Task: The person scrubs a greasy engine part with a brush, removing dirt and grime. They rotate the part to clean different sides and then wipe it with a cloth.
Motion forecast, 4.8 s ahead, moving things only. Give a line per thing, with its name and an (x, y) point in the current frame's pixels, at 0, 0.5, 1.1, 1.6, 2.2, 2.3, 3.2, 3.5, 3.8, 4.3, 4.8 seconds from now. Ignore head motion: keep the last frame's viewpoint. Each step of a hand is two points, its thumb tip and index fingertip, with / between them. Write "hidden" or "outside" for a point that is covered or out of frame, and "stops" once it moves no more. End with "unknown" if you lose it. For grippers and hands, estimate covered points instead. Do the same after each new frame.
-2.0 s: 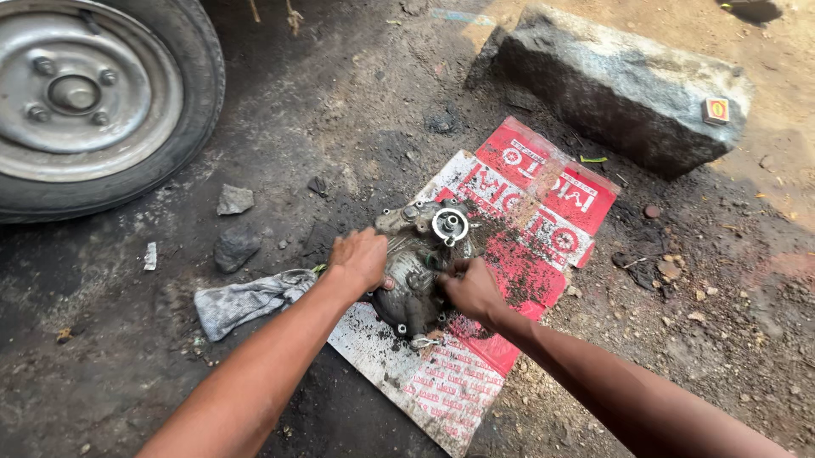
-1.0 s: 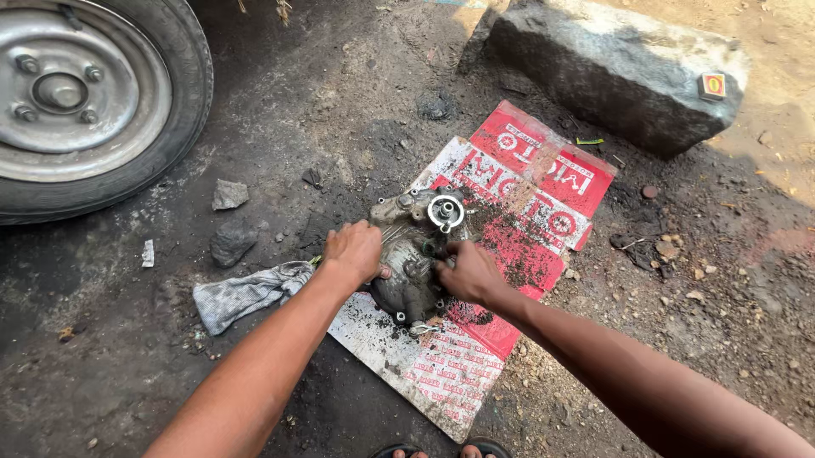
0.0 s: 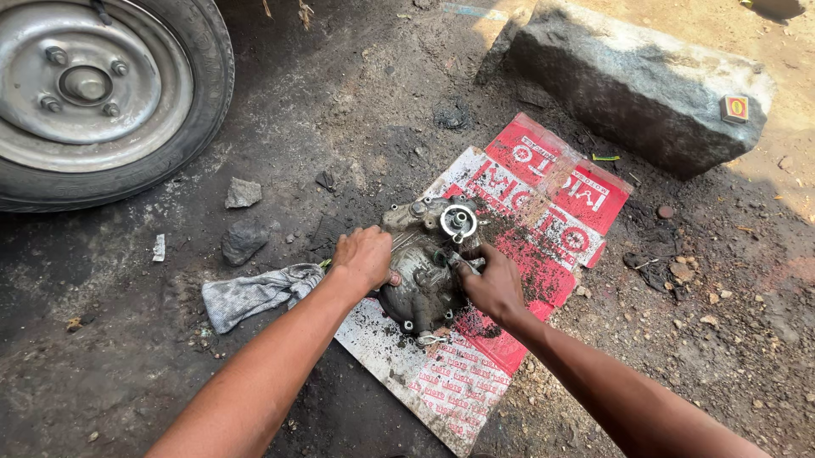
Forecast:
small thin scrubbing tool: (455, 260) (454, 261) (452, 253) hidden hidden hidden (445, 272) (448, 280) (451, 289) (444, 290) (440, 278)
right hand: (463, 266)/(467, 255) (461, 267)/(458, 260) (462, 259)/(459, 258) (453, 264)/(457, 270) (448, 270)/(457, 281) (454, 267)/(456, 278) (457, 272)/(446, 269) (462, 283)/(462, 291) (458, 292)/(457, 292) (449, 295)/(450, 296) (449, 283)/(439, 284)

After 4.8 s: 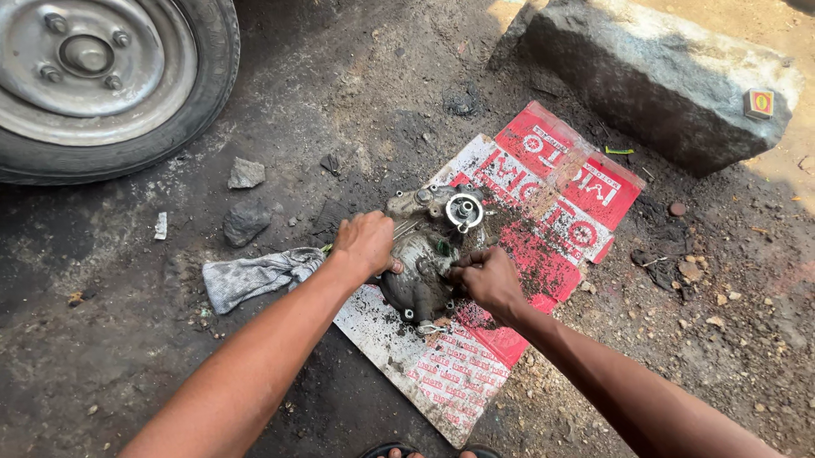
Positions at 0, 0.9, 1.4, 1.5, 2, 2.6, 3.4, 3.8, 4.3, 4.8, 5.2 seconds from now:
greasy metal engine cover: (419, 252) (418, 249) (420, 249) (419, 249) (418, 249) (422, 245) (448, 222) stops
small thin scrubbing tool: (451, 268) (437, 256) (445, 284) (444, 285) (444, 288) (450, 282) (490, 268) (471, 267) (467, 252) (470, 261) (477, 255)
left hand: (399, 273)/(380, 246) (399, 271)/(378, 242) (399, 269)/(382, 243) (399, 269)/(380, 242) (398, 269)/(381, 239) (415, 325)/(423, 249) (438, 293)/(453, 221) (426, 282)/(451, 226) (422, 282)/(447, 225) (429, 281)/(454, 224) (429, 279)/(453, 225)
right hand: (460, 273)/(450, 274) (450, 254)/(441, 259) (453, 288)/(452, 295) (449, 288)/(451, 295) (447, 286)/(450, 281) (457, 283)/(466, 283) (490, 270)/(489, 262) (474, 270)/(470, 265) (472, 255)/(471, 255) (476, 269)/(475, 265) (483, 260)/(477, 268)

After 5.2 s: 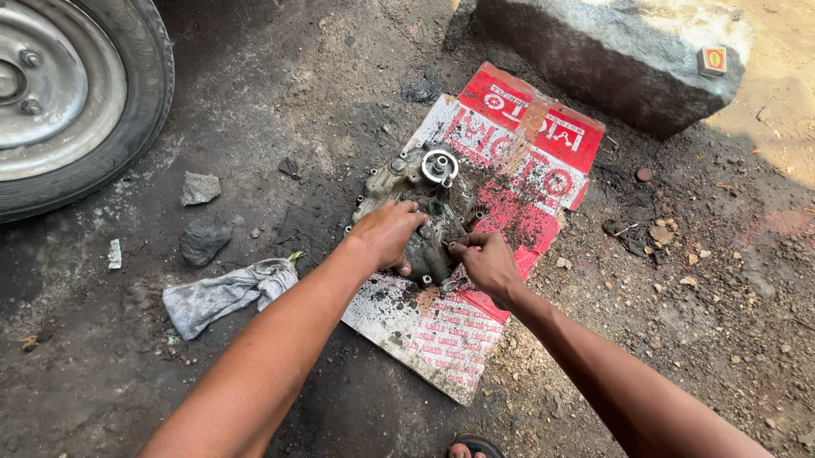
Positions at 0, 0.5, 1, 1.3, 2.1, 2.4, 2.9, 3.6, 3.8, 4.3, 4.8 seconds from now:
right hand: (457, 250)/(452, 258) (465, 241)/(451, 242) (472, 230)/(461, 236) (479, 256)/(465, 254) (466, 238)/(460, 233) (477, 249)/(465, 246) (463, 247)/(458, 248) (461, 247)/(459, 242) (469, 249)/(460, 240) (461, 248)/(462, 248) (471, 253)/(468, 242)

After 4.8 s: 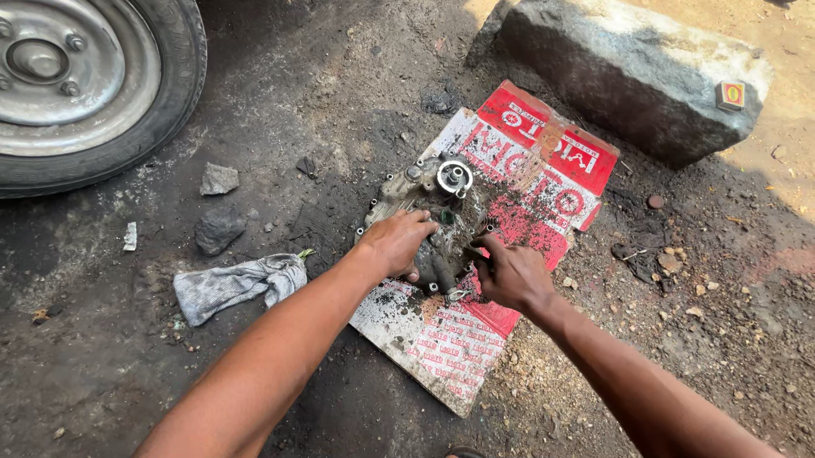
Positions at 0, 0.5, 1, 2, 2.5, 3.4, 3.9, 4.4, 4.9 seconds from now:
small thin scrubbing tool: (472, 253) (460, 244) (467, 249) (462, 236) (467, 240) (473, 242) (472, 234) (464, 267) (456, 263)
right hand: (483, 260)/(480, 249) (473, 246)/(473, 248) (478, 250)/(466, 243) (480, 238)/(468, 236) (476, 241)/(461, 235) (482, 245)/(474, 238) (474, 236)/(476, 237) (470, 274)/(468, 271) (464, 270)/(464, 267)

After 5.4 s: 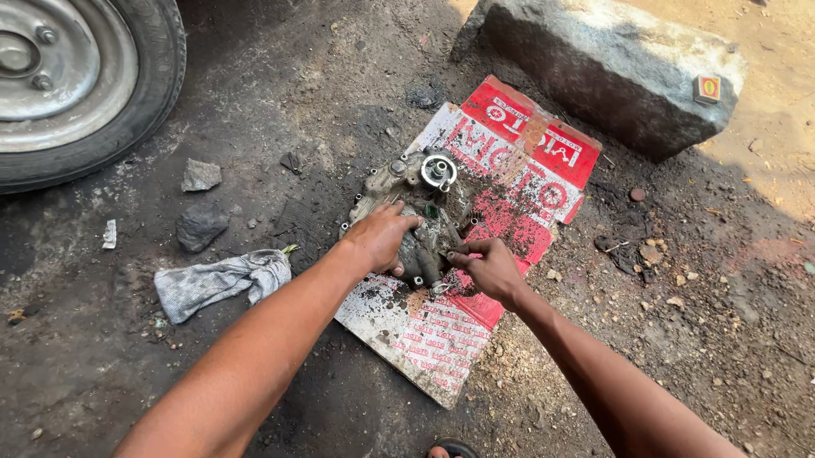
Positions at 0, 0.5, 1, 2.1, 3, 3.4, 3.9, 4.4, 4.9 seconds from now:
small thin scrubbing tool: (450, 253) (447, 245) (446, 264) (435, 273) hidden hidden hidden hidden (436, 243)
right hand: (450, 256)/(446, 258) (454, 246)/(448, 257) (453, 269)/(446, 264) (447, 275)/(438, 268) (436, 262)/(458, 281) (431, 257)/(448, 268) (434, 264)/(462, 274) (438, 266)/(460, 276) (440, 244)/(459, 265)

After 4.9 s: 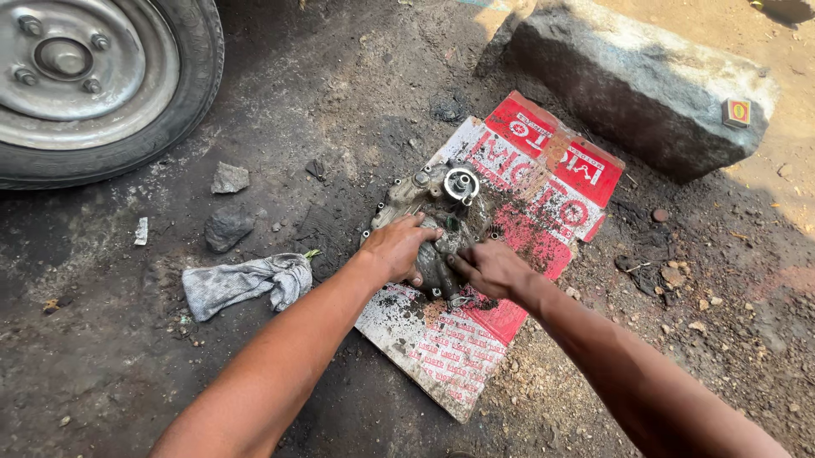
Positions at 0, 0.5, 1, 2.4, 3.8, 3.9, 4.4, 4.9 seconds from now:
small thin scrubbing tool: (448, 256) (454, 237) (468, 243) (432, 279) hidden hidden hidden hidden
left hand: (416, 287)/(440, 233) (415, 289)/(438, 236) (412, 286)/(435, 234) (380, 275)/(391, 229) stops
right hand: (452, 257)/(470, 278) (458, 236)/(479, 265) (470, 248)/(484, 269) (438, 279)/(432, 279) (428, 227)/(425, 228) (421, 245)/(417, 247) (417, 226)/(412, 222) (417, 270)/(422, 269)

